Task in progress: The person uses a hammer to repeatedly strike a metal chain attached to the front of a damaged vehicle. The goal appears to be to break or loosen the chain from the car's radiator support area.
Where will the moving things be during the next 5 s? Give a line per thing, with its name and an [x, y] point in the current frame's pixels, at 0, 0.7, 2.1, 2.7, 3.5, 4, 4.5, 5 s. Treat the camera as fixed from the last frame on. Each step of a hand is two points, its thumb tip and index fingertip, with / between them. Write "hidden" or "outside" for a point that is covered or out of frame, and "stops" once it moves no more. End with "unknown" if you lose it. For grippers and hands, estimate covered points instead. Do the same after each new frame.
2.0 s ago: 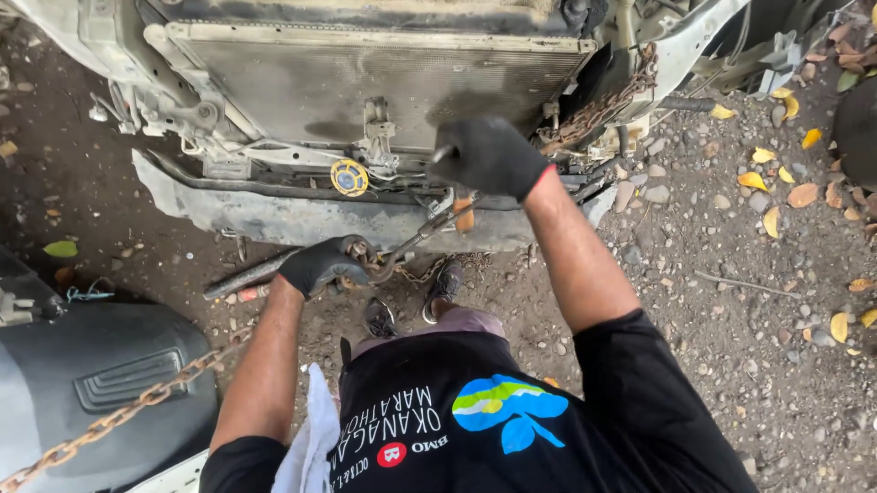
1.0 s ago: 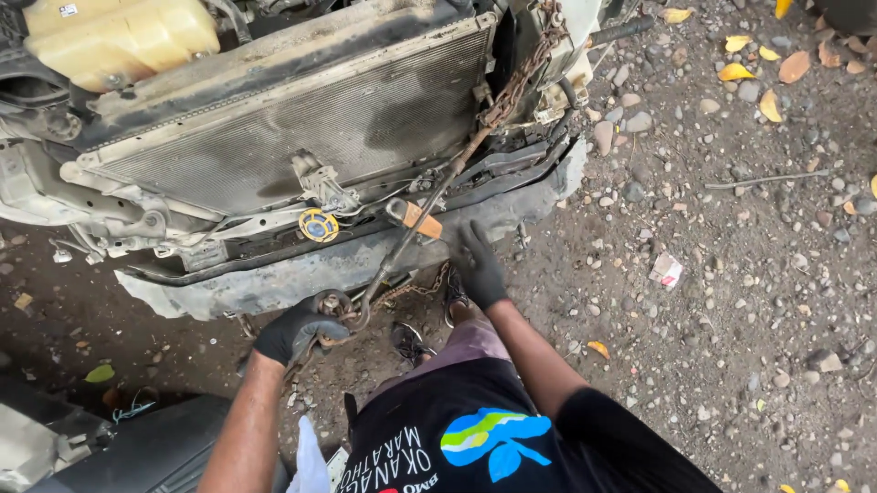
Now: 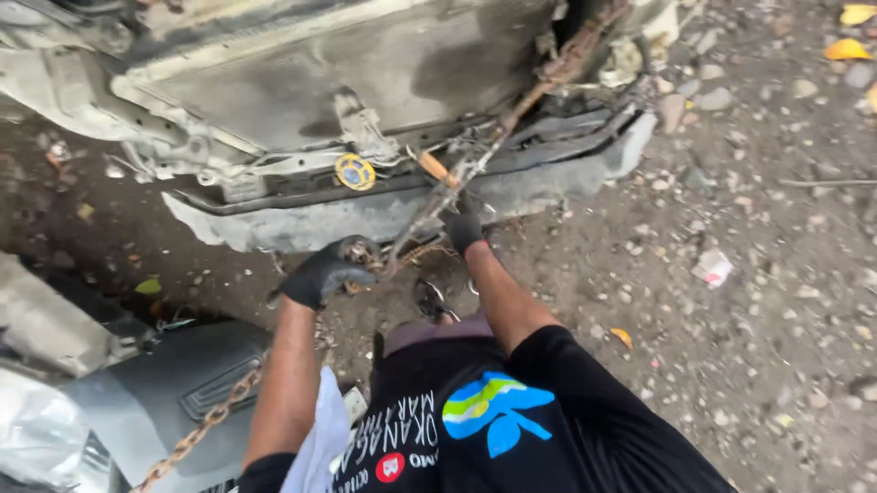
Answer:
orange-handled adjustable wrench: [445, 179] [455, 200] [490, 185] [440, 159] [558, 247] [486, 188] [506, 197] [465, 192]
rusty steel turnbuckle: [452, 189] [471, 190] [450, 182] [460, 165] [461, 176] [456, 186] [456, 175] [458, 177]
long rusty chain: [222, 408] [241, 389] [235, 393] hidden hidden hidden hidden hidden
left hand: [366, 276]/[374, 252] [373, 297]/[375, 266] [392, 269]/[388, 264] [392, 291]/[393, 270] [402, 284]/[398, 266] [398, 275]/[395, 263] [389, 283]/[391, 269] [384, 289]/[389, 268]
right hand: [440, 208]/[452, 183] [467, 203]/[466, 195] [505, 211]/[509, 192] [413, 152]/[413, 141] [545, 273]/[566, 268] [510, 221]/[522, 223] [509, 225]/[522, 213] [445, 186]/[450, 185]

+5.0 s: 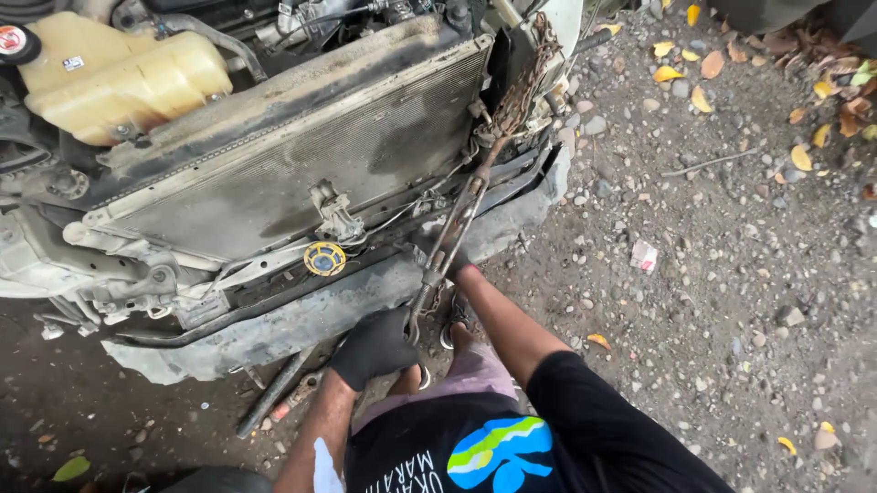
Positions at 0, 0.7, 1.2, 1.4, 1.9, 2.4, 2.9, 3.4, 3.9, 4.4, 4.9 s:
orange-handled adjustable wrench: [441, 244] [536, 254] [499, 224] [509, 235] [429, 220] [534, 290] [528, 230] [503, 237] [424, 217] [551, 294] [532, 244]
rusty steel turnbuckle: [456, 226] [452, 232] [455, 243] [458, 229] [459, 230] [462, 228] [460, 240] [463, 224] [466, 227] [474, 225] [472, 234]
left hand: [414, 352]/[411, 330] [426, 341]/[409, 319] [420, 336]/[414, 324] [415, 342]/[410, 329] [414, 348]/[406, 332] [425, 347]/[418, 333] [429, 340]/[419, 327] [416, 341]/[412, 329] [423, 350]/[422, 327] [434, 336]/[425, 326] [436, 338]/[425, 323]
right hand: [422, 243]/[424, 241] [572, 293]/[548, 242] [537, 228]/[539, 225] [531, 256]/[533, 230] [398, 215]/[401, 207] [532, 322]/[541, 317] [570, 239]/[532, 222] [532, 256]/[527, 239] [412, 219]/[412, 213] [554, 325]/[561, 308] [565, 266]/[547, 242]

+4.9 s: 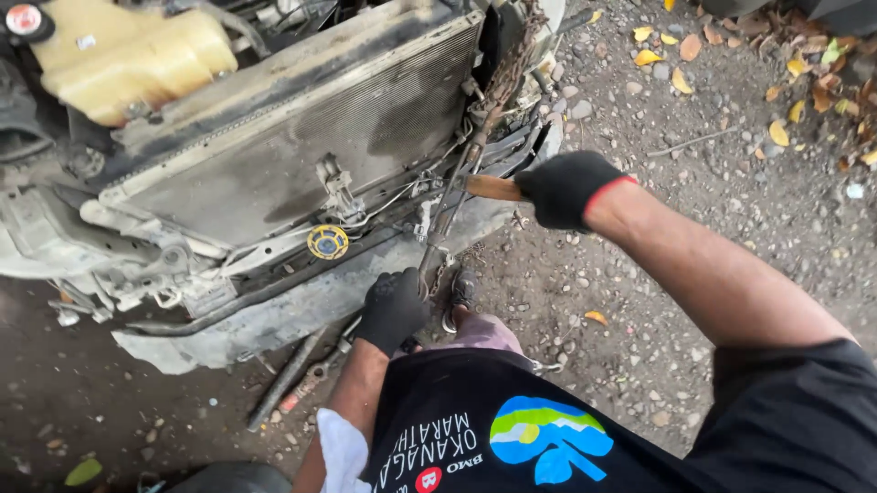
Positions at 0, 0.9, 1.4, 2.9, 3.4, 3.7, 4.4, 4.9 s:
orange-handled adjustable wrench: [508, 190] [406, 200] [528, 245] [397, 188] [412, 179] [407, 211] [426, 187] [449, 161]
rusty steel turnbuckle: [454, 194] [445, 184] [446, 184] [438, 185] [438, 176] [453, 163] [446, 154] [414, 187]
long rusty chain: hidden hidden hidden [329, 388] [341, 366] [376, 324] [306, 413] [251, 482]
left hand: [426, 299]/[415, 286] [414, 295]/[408, 283] [420, 296]/[408, 285] [415, 296]/[405, 283] [430, 287]/[413, 271] [467, 204]/[439, 152] [441, 180]/[439, 160] [393, 290]/[343, 258]
right hand: [542, 207]/[523, 188] [387, 201]/[392, 203] [543, 280]/[546, 245] [365, 173]/[365, 166] [381, 175]/[377, 169] [382, 195]/[380, 182] [446, 152]/[439, 148] [464, 146]/[450, 162]

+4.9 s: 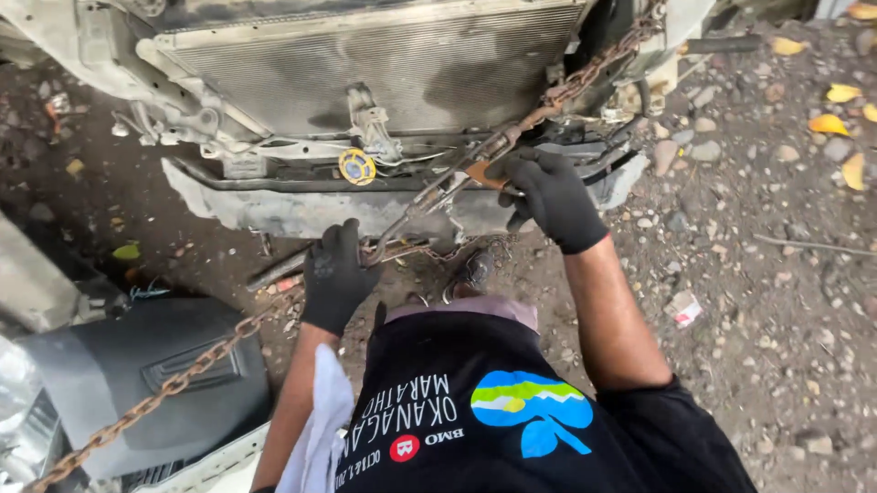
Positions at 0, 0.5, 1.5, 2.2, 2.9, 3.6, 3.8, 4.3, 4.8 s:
orange-handled adjustable wrench: [491, 175] [484, 216] [438, 164] [458, 163] [481, 179] [505, 206] [476, 190] [467, 153] [549, 231]
rusty steel turnbuckle: [456, 178] [440, 169] [471, 173] [478, 182] [463, 168] [463, 168] [463, 165] [463, 154] [441, 152]
long rusty chain: [203, 362] [216, 340] [170, 408] [196, 392] [215, 371] [210, 373] [192, 379] [186, 375] [212, 353]
left hand: [388, 268]/[353, 218] [360, 249]/[350, 239] [390, 264]/[387, 249] [407, 124]/[426, 135] [413, 266]/[387, 209] [397, 251]/[379, 245] [393, 247]/[375, 242] [395, 244]/[376, 242] [386, 236]/[360, 206]
right hand: [512, 168]/[493, 176] [498, 243]/[514, 201] [378, 144]/[375, 143] [458, 196]/[461, 185] [528, 215]/[531, 203] [525, 246]/[554, 215] [470, 198]/[487, 183] [439, 137]/[448, 126] [512, 247]/[513, 263]

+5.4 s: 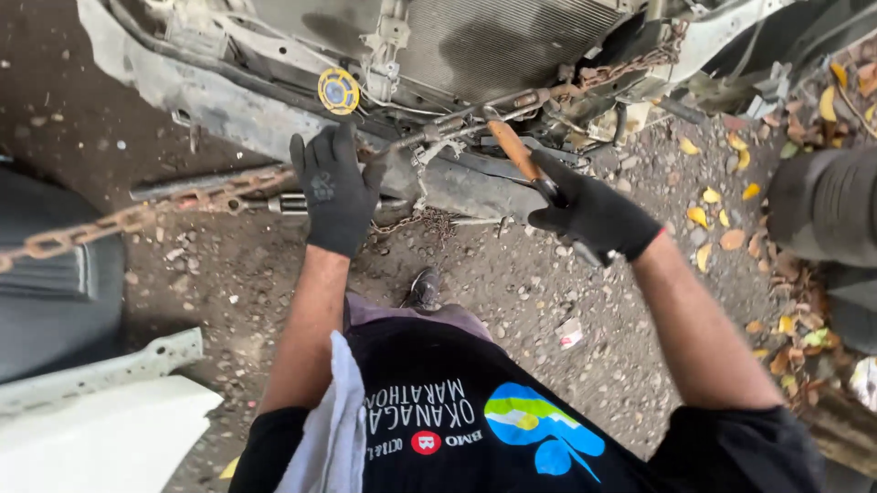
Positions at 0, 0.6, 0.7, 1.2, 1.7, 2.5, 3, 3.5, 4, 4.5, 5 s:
orange-handled adjustable wrench: [532, 170] [542, 80] [534, 81] [491, 152] [469, 137] [540, 100] [502, 113] [502, 189] [503, 241] [543, 120] [522, 98]
rusty steel turnbuckle: [480, 115] [465, 100] [466, 98] [473, 93] [483, 110] [461, 104] [455, 107] [478, 117] [478, 106] [467, 115] [464, 112]
long rusty chain: [151, 212] [171, 195] [168, 190] [112, 217] [90, 241] [159, 209] [149, 205] [93, 252] [142, 238] [148, 229] [134, 220]
left hand: [383, 164]/[341, 123] [371, 143]/[337, 111] [371, 133]/[340, 112] [354, 115]/[338, 120] [368, 119]/[352, 133] [365, 125]/[349, 123] [355, 118]/[341, 124] [340, 129]/[335, 146] [374, 130]/[357, 145] [376, 129]/[362, 133] [376, 124]/[364, 130]
right hand: [531, 218]/[536, 150] [555, 102]/[553, 102] [555, 96]/[559, 101] [484, 175]/[496, 161] [446, 141]/[452, 143] [547, 120]/[521, 94] [500, 133]/[510, 108] [425, 134]/[430, 127] [495, 274]/[508, 275] [575, 165]/[547, 112] [528, 124]/[530, 105]

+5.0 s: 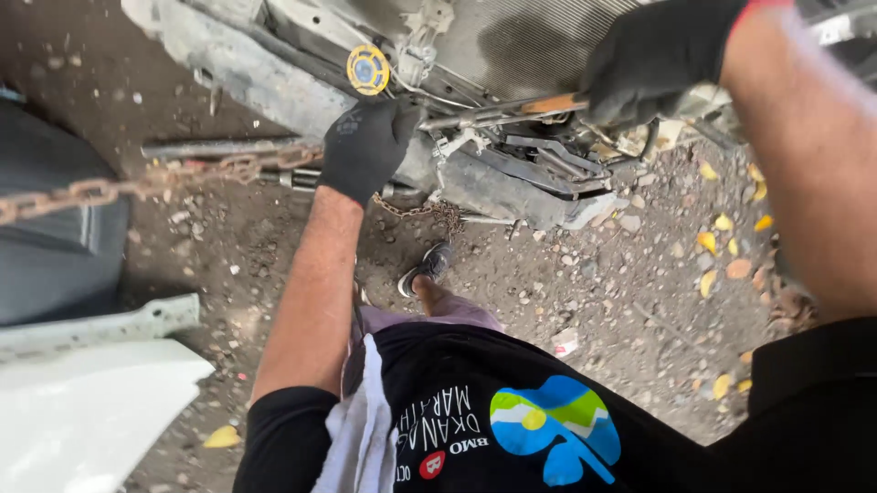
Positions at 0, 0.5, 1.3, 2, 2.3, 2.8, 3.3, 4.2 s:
orange-handled adjustable wrench: [571, 101] [504, 152] [568, 245] [563, 97] [578, 141] [541, 220] [520, 266] [597, 55]
rusty steel turnbuckle: [507, 110] [531, 112] [528, 101] [500, 108] [522, 104] stops
long rusty chain: [162, 181] [170, 218] [160, 180] [124, 184] [160, 185] [177, 169] [169, 177] [176, 151]
left hand: [416, 112]/[402, 116] [397, 110]/[382, 144] [419, 105]/[396, 117] [407, 94]/[397, 113] [396, 96]/[379, 117] [394, 90]/[372, 124] [401, 99]/[389, 112] [418, 97]/[394, 115]
right hand: [575, 130]/[578, 110] [489, 163]/[497, 165] [558, 312]/[573, 262] [588, 116]/[600, 104] [545, 188]/[588, 151] [444, 119]/[449, 121] [500, 311]/[509, 301] [647, 86]/[643, 80]

